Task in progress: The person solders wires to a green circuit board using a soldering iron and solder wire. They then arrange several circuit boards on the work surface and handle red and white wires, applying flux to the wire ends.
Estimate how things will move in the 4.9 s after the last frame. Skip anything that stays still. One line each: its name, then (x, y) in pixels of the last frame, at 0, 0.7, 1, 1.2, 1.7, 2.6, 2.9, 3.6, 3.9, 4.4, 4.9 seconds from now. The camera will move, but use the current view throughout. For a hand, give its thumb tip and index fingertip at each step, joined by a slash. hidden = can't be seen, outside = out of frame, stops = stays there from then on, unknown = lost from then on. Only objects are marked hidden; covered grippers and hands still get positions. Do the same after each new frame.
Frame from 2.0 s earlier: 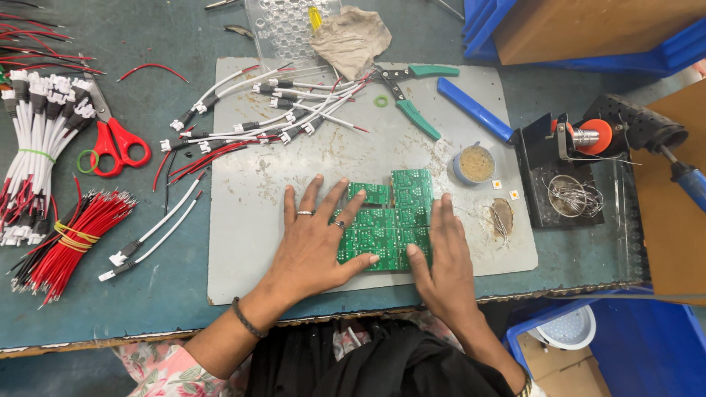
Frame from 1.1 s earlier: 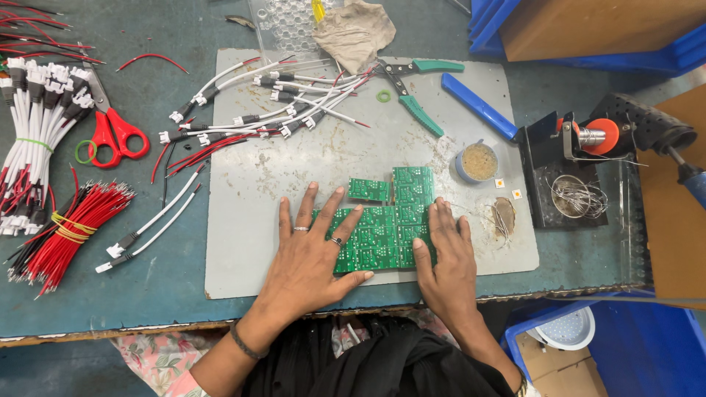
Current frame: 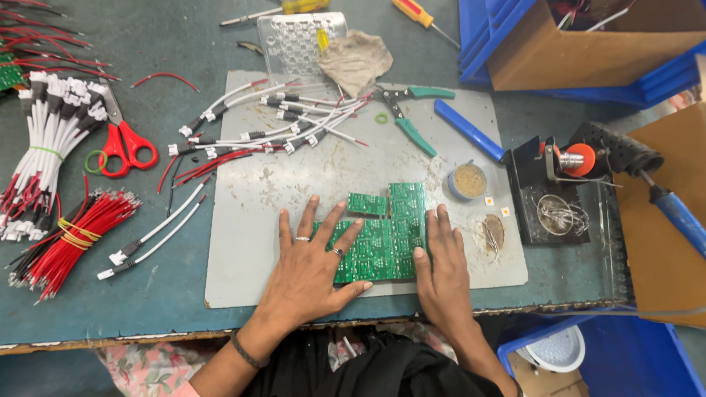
left hand: (368, 287)/(357, 222) (361, 224)/(367, 190) (356, 216)/(371, 199) (356, 216)/(371, 200) (369, 220)/(373, 203) (331, 191)/(337, 174) (356, 227)/(363, 199) (394, 276)/(400, 232) (393, 277)/(398, 231) (368, 247)/(372, 203) (370, 250)/(373, 201)
right hand: (417, 247)/(431, 211) (423, 237)/(427, 204) (424, 237)/(428, 203) (423, 235)/(427, 202) (419, 236)/(424, 202) (409, 206)/(392, 171) (415, 207)/(396, 173) (410, 199)/(403, 185) (415, 199)/(401, 184) (413, 211)/(404, 181) (414, 209)/(404, 182)

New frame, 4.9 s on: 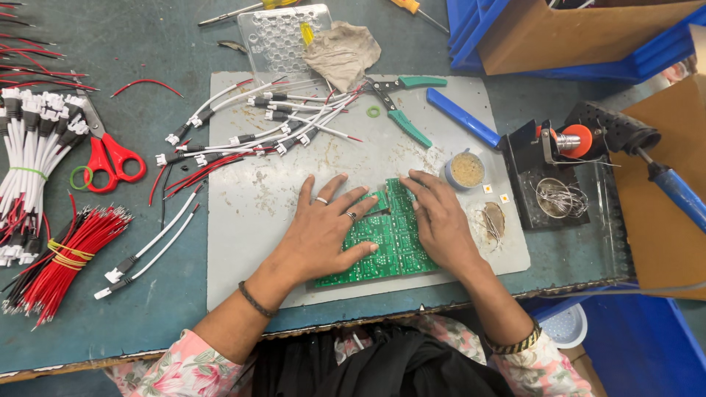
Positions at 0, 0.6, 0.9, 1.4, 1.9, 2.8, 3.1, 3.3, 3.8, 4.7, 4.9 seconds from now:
left hand: (374, 249)/(374, 199) (363, 211)/(367, 193) (363, 217)/(367, 200) (361, 217)/(362, 190) (383, 267)/(371, 196) (259, 255)/(258, 198) (256, 274)/(256, 232) (262, 267)/(264, 230) (278, 263)/(273, 232) (292, 257)/(281, 233) (291, 254)/(280, 231)
right hand: (415, 204)/(404, 177) (417, 202)/(407, 177) (417, 203)/(407, 178) (416, 207)/(405, 180) (401, 222)/(397, 181) (414, 220)/(405, 179) (425, 216)/(413, 188) (438, 209)/(427, 194) (460, 223)/(443, 220) (443, 209)/(452, 193) (446, 209)/(453, 191)

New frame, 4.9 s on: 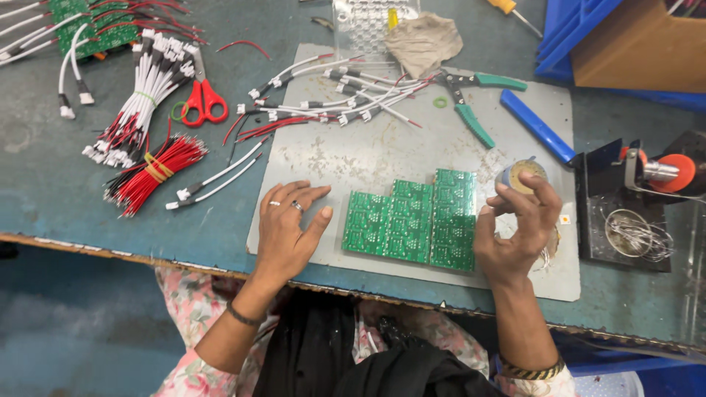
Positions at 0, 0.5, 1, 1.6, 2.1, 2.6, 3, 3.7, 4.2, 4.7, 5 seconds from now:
white cable with connector: (224, 172) (224, 172) (224, 172) (224, 172) (224, 172) (224, 172) (224, 172) (249, 158) (264, 160) (262, 150) (321, 182)
white cable with connector: (218, 189) (218, 189) (218, 189) (218, 189) (218, 189) (218, 189) (218, 189) (254, 167) (266, 162) (262, 152) (322, 184)
left hand: (330, 210)/(325, 190) (288, 44)/(285, 38) (305, 85)/(297, 64) (183, 46)/(172, 18) (177, 37)/(174, 41) (76, 75)/(94, 63) (136, 198)/(125, 184) (253, 171)/(248, 167) (261, 170)/(251, 166) (256, 165)/(253, 167) (322, 187)/(317, 181)
right hand: (492, 206)/(502, 186) (486, 201)/(492, 183) (484, 204)/(489, 188) (484, 203)/(489, 186) (482, 200)/(486, 188) (482, 196)/(481, 189) (482, 200)/(480, 196) (480, 194)/(476, 188) (486, 201)/(480, 195) (495, 201)/(491, 195) (530, 228)/(533, 223)

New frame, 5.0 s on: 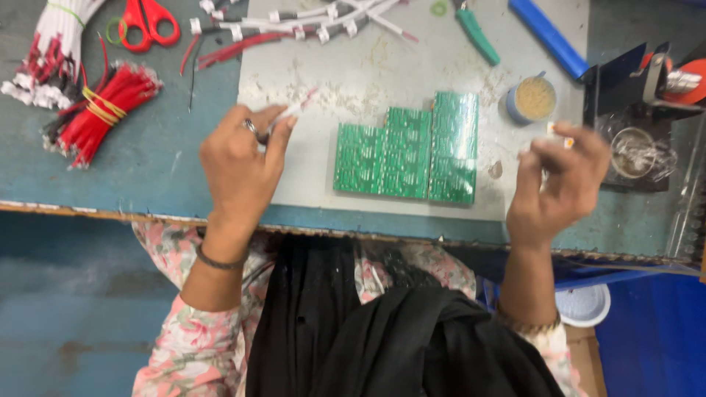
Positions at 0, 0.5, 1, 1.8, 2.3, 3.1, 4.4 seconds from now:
white cable with connector: (285, 115) (274, 176) (256, 172) (226, 136) stops
white cable with connector: (287, 117) (278, 179) (260, 175) (232, 142) (226, 145) stops
small bunch of red wires: (237, 47) (237, 47) (237, 47) (237, 47) (247, 35) (263, 36) (355, 227)
left hand: (287, 121)/(280, 113) (291, 175)/(287, 163) (280, 164)/(278, 155) (256, 128)/(246, 113) (236, 46)/(226, 35) (238, 42)/(232, 36) (363, 199)/(371, 193)
right hand: (529, 153)/(533, 148) (487, 201)/(494, 197) (394, 201)/(404, 168) (450, 192)/(473, 172) (459, 190)/(477, 175) (457, 193)/(472, 176) (375, 208)/(378, 171)

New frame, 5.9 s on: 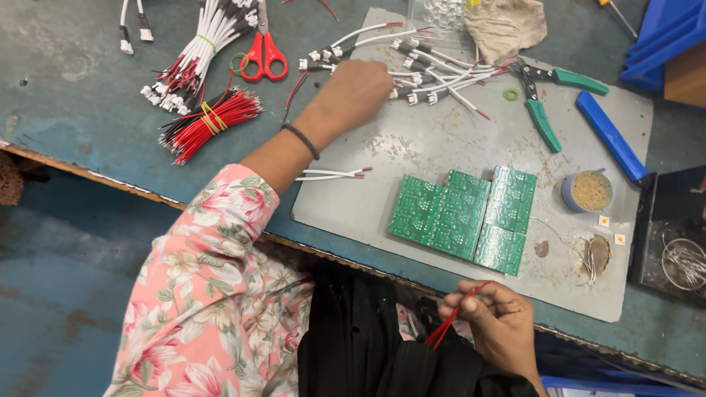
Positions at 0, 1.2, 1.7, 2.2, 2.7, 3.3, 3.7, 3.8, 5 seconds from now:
small bunch of red wires: (451, 316) (464, 260) (470, 266) (472, 269) (468, 264) (463, 261) (464, 251) (458, 248) (466, 238)
single red wire: (293, 94) (293, 94) (293, 94) hidden hidden (318, 99) (318, 57) (329, 71) (457, 239)
thin black wire: (346, 100) (346, 100) (346, 100) (346, 100) (346, 100) (346, 100) (388, 118) (399, 129) (399, 129)
left hand: (378, 91)/(377, 93) (450, 269)/(444, 263) (448, 271)/(445, 270) (314, 94)/(308, 99) (298, 82)/(300, 78) (311, 100)/(317, 89) (315, 76)/(315, 58) (348, 120)/(350, 106) (460, 254)/(470, 242)
right hand: (468, 300)/(463, 289) (488, 247)/(480, 240) (488, 257)/(479, 248) (498, 261)/(489, 253) (495, 260)/(487, 251) (487, 255)/(480, 248) (489, 246)/(481, 239) (484, 240)/(476, 234) (464, 239)/(458, 236)

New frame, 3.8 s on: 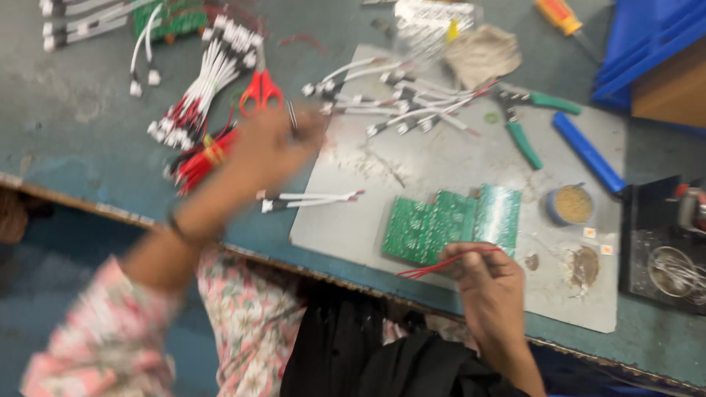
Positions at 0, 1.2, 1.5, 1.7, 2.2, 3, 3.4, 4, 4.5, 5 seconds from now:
small bunch of red wires: (445, 264) (450, 253) (464, 218) (487, 153) (485, 146) (449, 181) (458, 170) (455, 198) (495, 155) (497, 155)
single red wire: (312, 105) (447, 255) (469, 218) (476, 194) (490, 143) hidden hidden (462, 194) hidden hidden
left hand: (332, 148)/(334, 136) (445, 268)/(454, 257) (465, 221)/(477, 219) (482, 166)/(489, 167) (474, 162)/(487, 161) (475, 165)/(484, 169) (477, 160)/(484, 165) (471, 169)/(484, 191) (494, 164)/(495, 167) (498, 164)/(502, 160)
right hand: (468, 254)/(459, 249) (448, 254)/(443, 251) (474, 218)/(469, 212) (494, 157)/(503, 130) (487, 152)/(502, 123) (481, 156)/(482, 133) (479, 162)/(472, 147) (489, 183)/(480, 175) (506, 168)/(490, 147) (500, 163)/(506, 135)

